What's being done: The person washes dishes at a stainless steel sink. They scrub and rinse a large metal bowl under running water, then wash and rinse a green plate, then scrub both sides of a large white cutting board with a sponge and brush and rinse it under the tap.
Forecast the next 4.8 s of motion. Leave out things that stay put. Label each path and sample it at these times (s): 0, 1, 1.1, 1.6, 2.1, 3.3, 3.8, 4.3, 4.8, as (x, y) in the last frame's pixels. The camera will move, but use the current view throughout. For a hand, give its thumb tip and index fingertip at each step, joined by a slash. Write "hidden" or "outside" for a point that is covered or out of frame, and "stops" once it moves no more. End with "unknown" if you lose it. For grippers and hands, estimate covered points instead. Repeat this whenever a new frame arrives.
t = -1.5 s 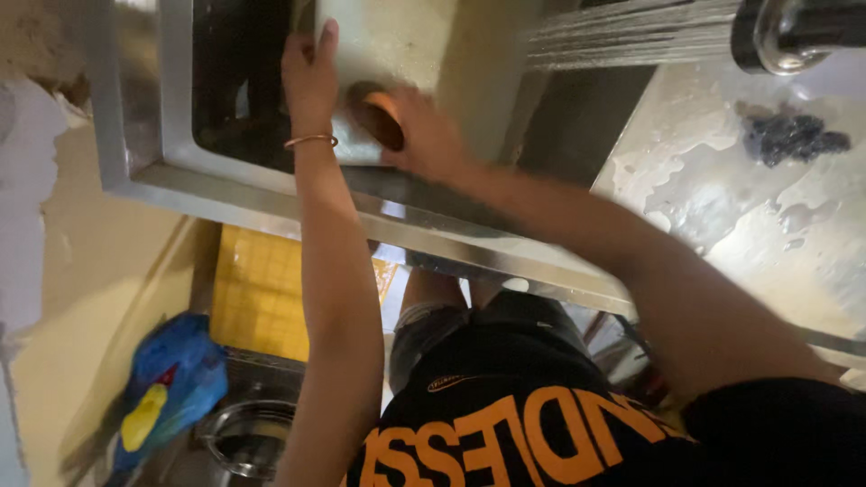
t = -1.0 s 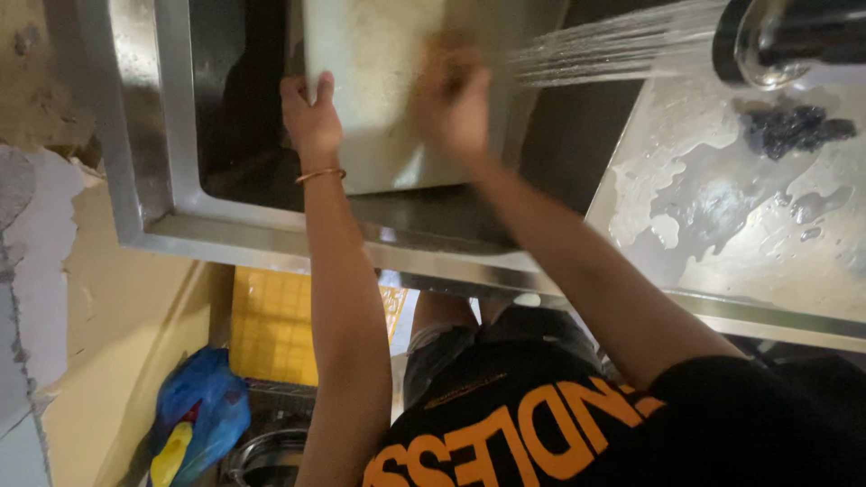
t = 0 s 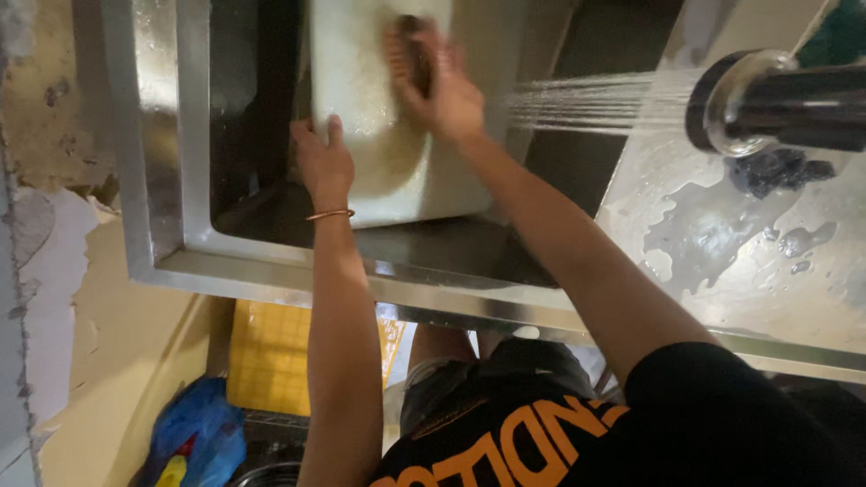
large white cutting board: (409, 97) (438, 91) (435, 89) (438, 87) (448, 80) (445, 119) (449, 132) (447, 135) (449, 88)
scrub brush with orange handle: (413, 57) (453, 16) (523, 13) (504, 27) (376, 114) (371, 115) (373, 117) (375, 116) (370, 87)
chrome faucet spray head: (731, 104) (731, 104) (731, 104) (731, 104) (731, 104) (538, 127) (584, 120) (636, 112) (707, 101)
left hand: (337, 115)/(310, 117) (367, 116)/(329, 109) (366, 117)/(326, 111) (373, 111)/(334, 101) (400, 114)/(354, 100) (405, 113)/(346, 94) (405, 112)/(331, 88) (410, 111)/(348, 99) (353, 71)/(335, 80)
right hand: (409, 60)/(445, 10) (445, 15)/outside (481, 9)/outside (469, 43)/outside (401, 175)/(393, 104) (575, 109)/(592, 96) unknown

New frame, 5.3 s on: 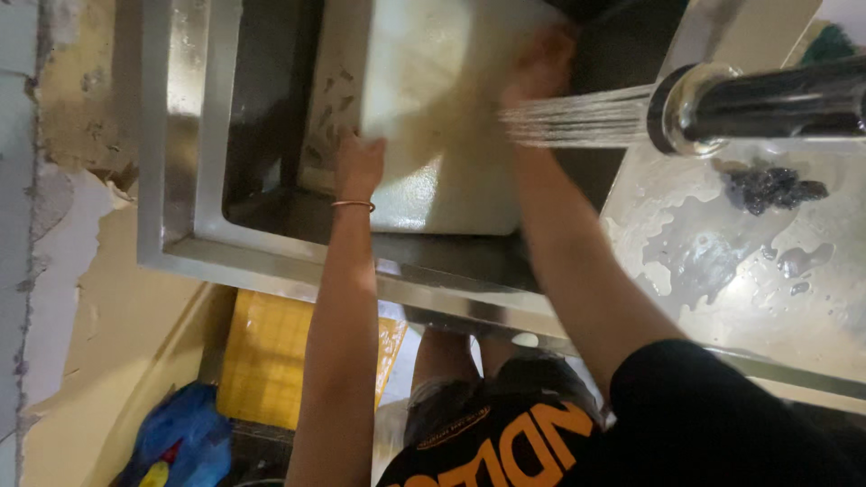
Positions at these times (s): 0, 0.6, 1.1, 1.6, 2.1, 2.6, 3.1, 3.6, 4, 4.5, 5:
large white cutting board: (449, 101) (447, 87) (422, 84) (445, 89) (447, 75) (507, 90) (438, 102) (373, 98) (367, 121) (367, 100) (363, 99)
scrub brush with orange handle: (552, 51) (477, 164) outside hidden hidden hidden hidden hidden hidden hidden hidden
pale yellow sponge: hidden hidden hidden hidden hidden (738, 33) (520, 127) (346, 162) (452, 144) (457, 140) (454, 104)
left hand: (389, 126)/(350, 110) (383, 116)/(338, 104) (385, 115)/(345, 104) (402, 122)/(365, 115) (423, 134)/(387, 133) (490, 150)/(457, 121) (402, 154)/(386, 81) (330, 124)/(292, 79) (338, 133)/(293, 91) (351, 132)/(303, 84) (351, 137)/(299, 84)
right hand: (496, 34)/outside (472, 138)/(493, 117) outside unknown

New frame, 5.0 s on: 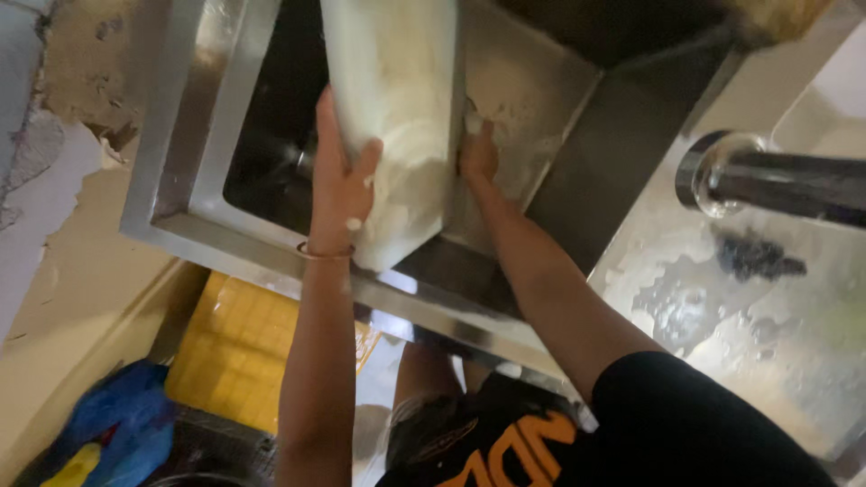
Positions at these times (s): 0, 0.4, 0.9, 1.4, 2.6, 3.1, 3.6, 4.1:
large white cutting board: (395, 108) (391, 114) (393, 119) (392, 130) (393, 101) (386, 107) (392, 103) (390, 110)
pale yellow sponge: (472, 124) (446, 87) (474, 118) (458, 56) outside (435, 22) (457, 10) (451, 20)
left hand: (375, 143)/(334, 82) (372, 149)/(329, 84) (374, 150)/(330, 87) (374, 154)/(333, 97) stops
right hand: (458, 103)/(483, 94) (436, 78)/(443, 81) (460, 94)/(467, 86) (458, 43)/(457, 60) outside (433, 51)/(435, 23) (463, 36)/(471, 13) (454, 32)/(452, 18)

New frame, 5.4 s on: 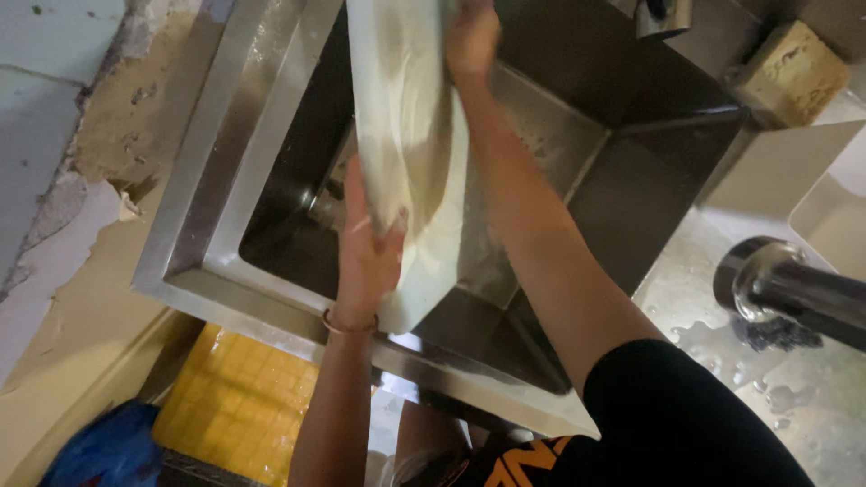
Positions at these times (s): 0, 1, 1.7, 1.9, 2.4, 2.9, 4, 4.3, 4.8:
large white cutting board: (410, 149) (509, 144) (487, 171) (482, 173) (479, 167) (495, 168) (497, 168) (486, 171) (486, 175)
pale yellow sponge: (460, 11) (524, 125) (562, 136) (574, 140) (605, 149) (541, 208) (425, 165) (455, 196) (440, 176)
left hand: (401, 211)/(361, 154) (514, 192)/(508, 110) (484, 169)/(457, 123) (495, 164)/(452, 117) (482, 129)/(433, 102) (486, 145)/(434, 129) (456, 114)/(448, 111) (445, 116)/(423, 131) (430, 170)/(418, 145)
right hand: (458, 2)/outside (519, 179)/(559, 111) unknown

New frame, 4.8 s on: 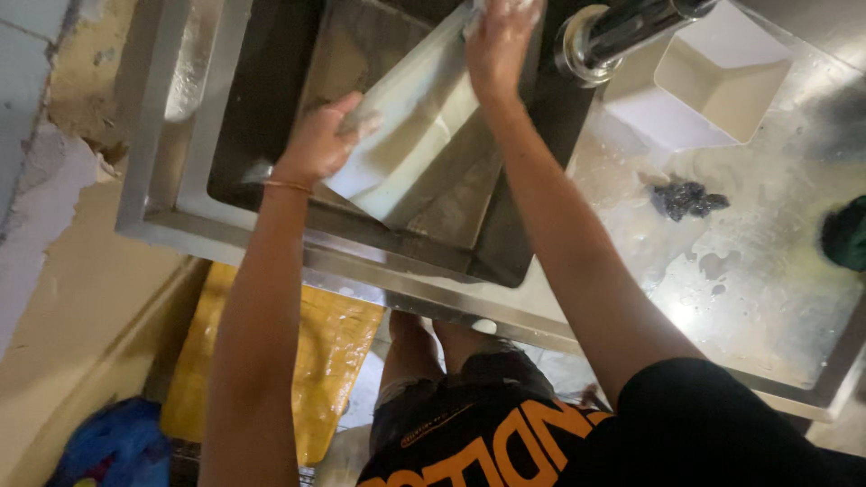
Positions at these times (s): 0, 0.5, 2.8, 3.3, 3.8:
large white cutting board: (419, 115) (439, 99) (422, 105) (432, 123) (414, 126)
pale yellow sponge: (383, 128) (361, 106) hidden (727, 64) hidden
left hand: (366, 113)/(357, 100) (329, 91)/(351, 97) (408, 94)/(391, 57) (402, 125)/(383, 74) (396, 108)/(379, 62)

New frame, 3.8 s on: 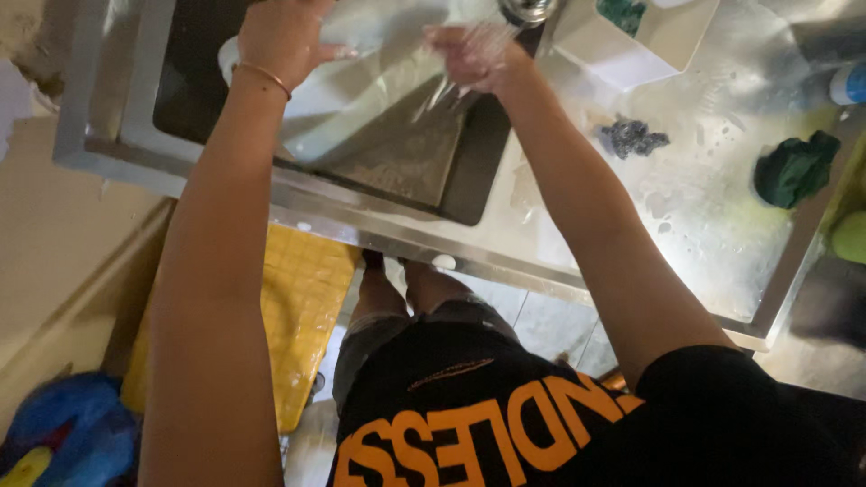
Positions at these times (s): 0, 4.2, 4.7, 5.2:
large white cutting board: (372, 70) (396, 45) (418, 47) (426, 52)
right hand: (430, 41)/(436, 47) (384, 16)/(389, 31) (525, 31)/(526, 29) (549, 13)/(552, 32)

